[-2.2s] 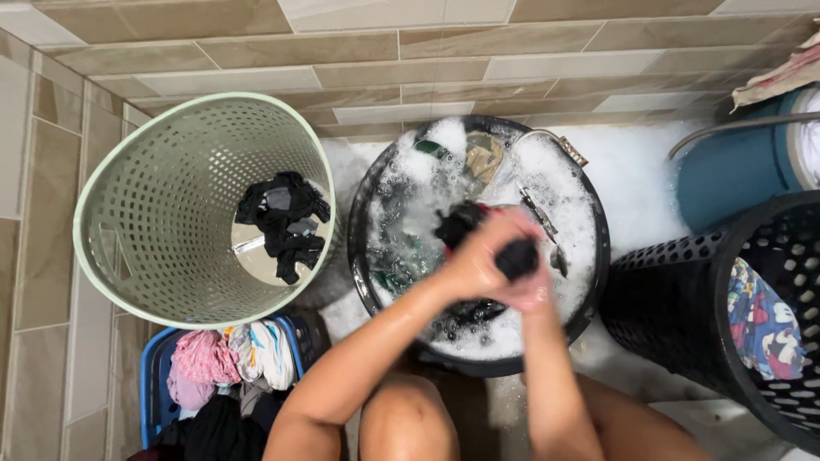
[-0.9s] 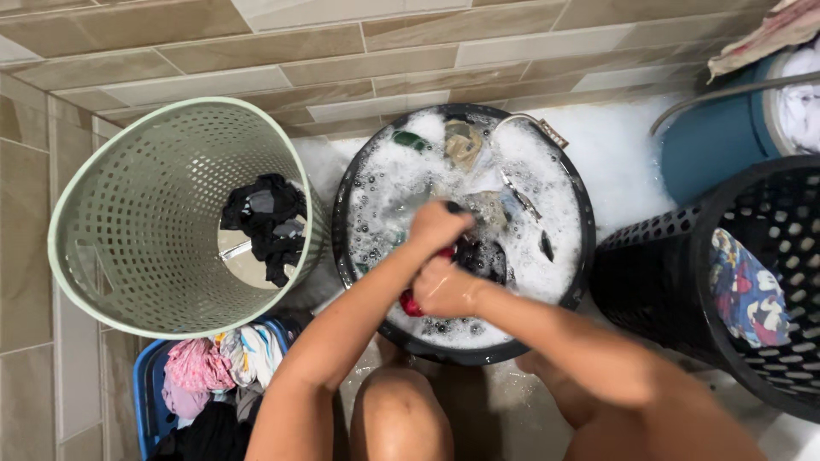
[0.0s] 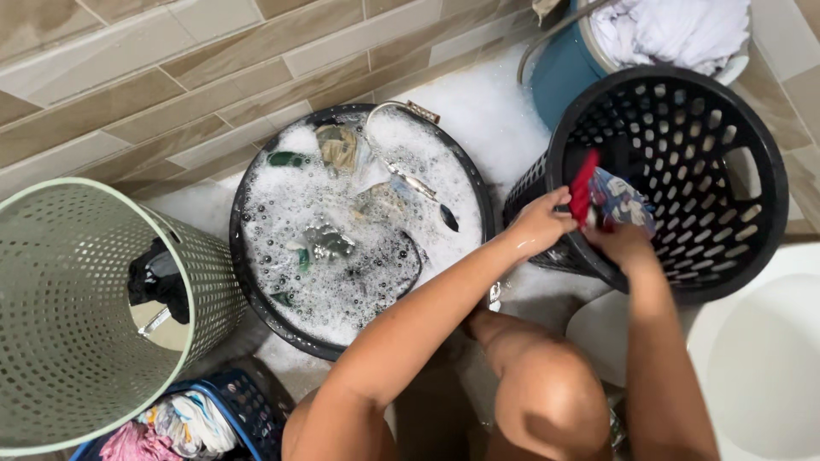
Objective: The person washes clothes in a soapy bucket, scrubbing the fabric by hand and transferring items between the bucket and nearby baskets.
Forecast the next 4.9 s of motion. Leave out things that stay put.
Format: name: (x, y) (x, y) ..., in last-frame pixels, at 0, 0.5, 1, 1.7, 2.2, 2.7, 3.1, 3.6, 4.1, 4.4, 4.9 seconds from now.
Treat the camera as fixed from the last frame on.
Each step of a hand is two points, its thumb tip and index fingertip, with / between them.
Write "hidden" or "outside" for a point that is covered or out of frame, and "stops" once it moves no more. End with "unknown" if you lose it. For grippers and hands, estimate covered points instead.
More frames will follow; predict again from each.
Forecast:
black and red garment: (587, 192) (541, 171) stops
light green patterned garment: hidden (371, 202) (360, 263) (316, 239) (345, 234) (358, 249) (334, 218) (367, 250) (365, 243) (342, 243) (373, 258)
left hand: (581, 220)/(572, 184) (363, 193)/(355, 185) (353, 288)/(343, 267) (309, 229)/(309, 211) (334, 244)/(332, 231) (335, 264)/(338, 248) (301, 252)/(305, 218) (357, 270)/(353, 259) (324, 286)/(312, 273) (342, 261)/(341, 250) (363, 272)/(366, 260)
right hand: (597, 219)/(614, 204) (384, 189)/(383, 181) (373, 255)/(375, 237) (285, 247)/(295, 245) (356, 213)/(367, 211) (378, 245)/(384, 229) (382, 218)/(390, 206) (379, 241)/(378, 231) (399, 207)/(398, 190) (341, 264)/(331, 222) (374, 255)/(371, 242)

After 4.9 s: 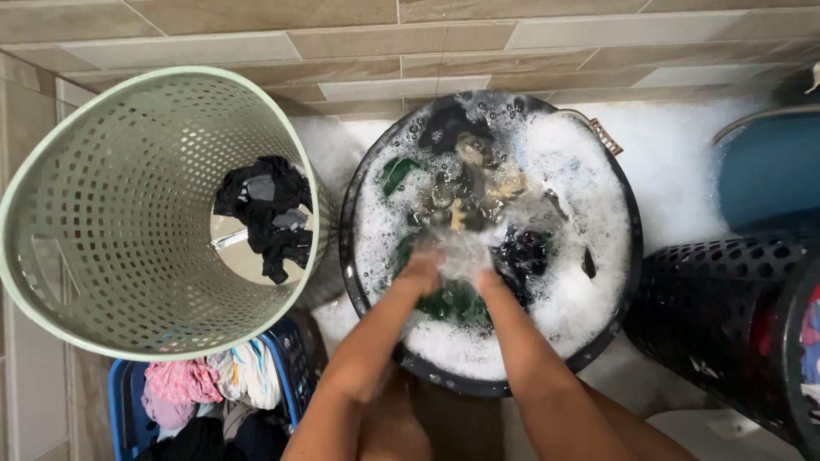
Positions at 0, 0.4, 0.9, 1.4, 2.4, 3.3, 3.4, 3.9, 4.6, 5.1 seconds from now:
light green patterned garment: (457, 259) (482, 237) (464, 238) (448, 255) (511, 255) (480, 278) (503, 266) (795, 360) (799, 337) (799, 337)
camouflage garment: (477, 186) (477, 186) (477, 186) (477, 186) (477, 186) (477, 186) (477, 186) (477, 186) (477, 186) (471, 255)
left hand: (440, 267)/(446, 255) (444, 207)/(480, 224) (431, 213)/(446, 220) (423, 278)/(411, 227) (517, 257)/(512, 236) (513, 256)/(512, 245) (535, 234)/(538, 228) (602, 269)/(610, 248) (427, 282)/(421, 255) (453, 247)/(441, 249)
right hand: (463, 258)/(465, 243) (504, 213)/(511, 203) (504, 195)/(507, 205) (477, 243)/(481, 245) (553, 242)/(534, 222) (466, 322)/(460, 313) (492, 313)/(485, 304) (782, 303)/outside (429, 245)/(429, 225) (506, 257)/(519, 257)

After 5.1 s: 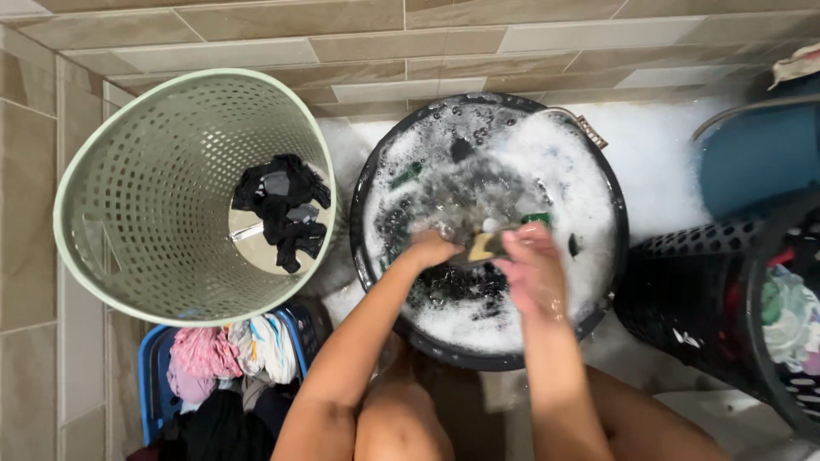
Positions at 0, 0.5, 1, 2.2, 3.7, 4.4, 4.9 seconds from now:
camouflage garment: (477, 245) (486, 226) (449, 226) (459, 230) (521, 278) (476, 229) (458, 278)
left hand: (460, 241)/(449, 245) (445, 239)/(439, 218) (441, 269)/(440, 245) (451, 268)/(441, 235) (588, 359)/(594, 330) (488, 181)/(501, 191) (490, 243)/(486, 244)
right hand: (508, 242)/(519, 241) (545, 228)/(548, 214) (463, 251)/(472, 240) (479, 238)/(482, 226) (478, 244)/(467, 241) (463, 255)/(473, 250) (415, 315)/(408, 305)

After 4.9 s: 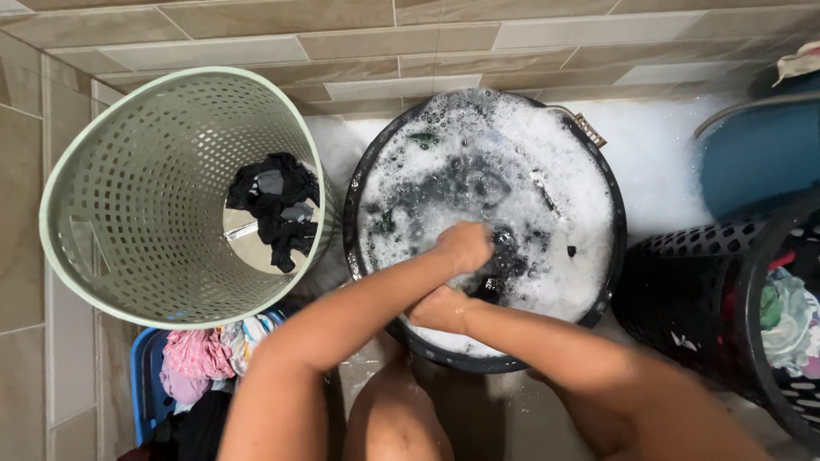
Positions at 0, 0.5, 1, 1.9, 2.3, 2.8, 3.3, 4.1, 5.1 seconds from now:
camouflage garment: (455, 275) (455, 228) (506, 241) (500, 298) (490, 275) outside (795, 254) stops
white garment with green and black trim: hidden hidden hidden hidden hidden hidden hidden (458, 257) (478, 223)
left hand: (488, 240)/(484, 241) (430, 209)/(424, 212) (526, 251)/(516, 239) (532, 270)/(525, 258) (515, 231)/(509, 223) (637, 254)/(632, 242) (462, 218)/(460, 205) (422, 270)/(424, 241) (452, 244)/(447, 232)
right hand: (411, 311)/(404, 301) (469, 223)/(476, 220) (512, 239)/(470, 219) (445, 326)/(443, 315) (458, 309)/(453, 295) outside (690, 242)/(700, 238) (470, 250)/(474, 243) (486, 246)/(495, 228)

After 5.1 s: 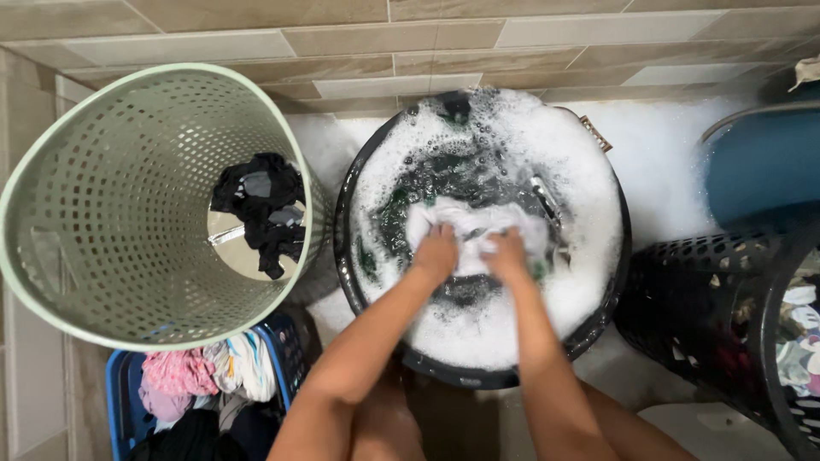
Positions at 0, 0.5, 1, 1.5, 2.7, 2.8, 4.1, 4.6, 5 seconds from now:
white garment with green and black trim: (474, 230) (480, 244) (475, 233) (453, 256) (546, 250) (513, 250) outside (816, 294) (816, 294)
left hand: (447, 252)/(442, 238) (424, 232)/(430, 224) (460, 220)/(459, 195) (437, 274)/(434, 225) (492, 205)/(503, 206) (515, 190)/(522, 215) (688, 319)/(684, 293) (563, 212)/(569, 182) (423, 276)/(414, 241)
right hand: (483, 255)/(492, 236) (527, 262)/(535, 247) (487, 244)/(486, 208) (472, 253)/(473, 238) (570, 247)/(599, 224) (504, 267)/(538, 254) outside (580, 212)/(588, 185) (482, 236)/(490, 196)

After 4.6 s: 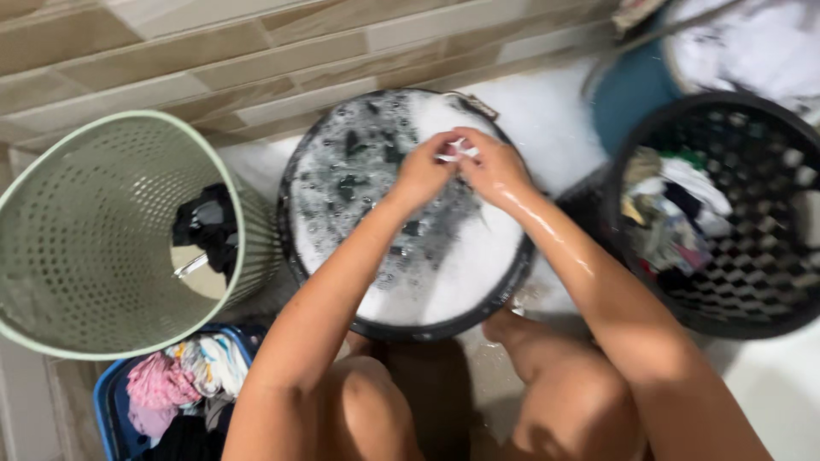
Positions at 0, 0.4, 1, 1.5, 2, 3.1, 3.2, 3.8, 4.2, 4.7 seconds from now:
dark green garment: (359, 179) (359, 179) (406, 229) (417, 211) (396, 231) (382, 214) (388, 214) (397, 196) (523, 190) (460, 219)
left hand: (455, 167)/(455, 142) (378, 264)/(365, 237) (411, 251)/(407, 213) (383, 202)/(387, 185) (374, 267)/(384, 257) (384, 245)/(356, 202) (399, 261)/(377, 218) (414, 227)/(391, 183) (414, 212)/(411, 186) (469, 248)/(502, 205)
right hand: (464, 162)/(464, 139) (421, 217)/(421, 183) (411, 232)/(419, 221) (462, 200)/(455, 192) (421, 222)/(430, 224) (411, 227)/(402, 207) (414, 241)/(407, 221) (376, 199)/(384, 186) (555, 180)/(595, 154) (449, 196)/(444, 194)

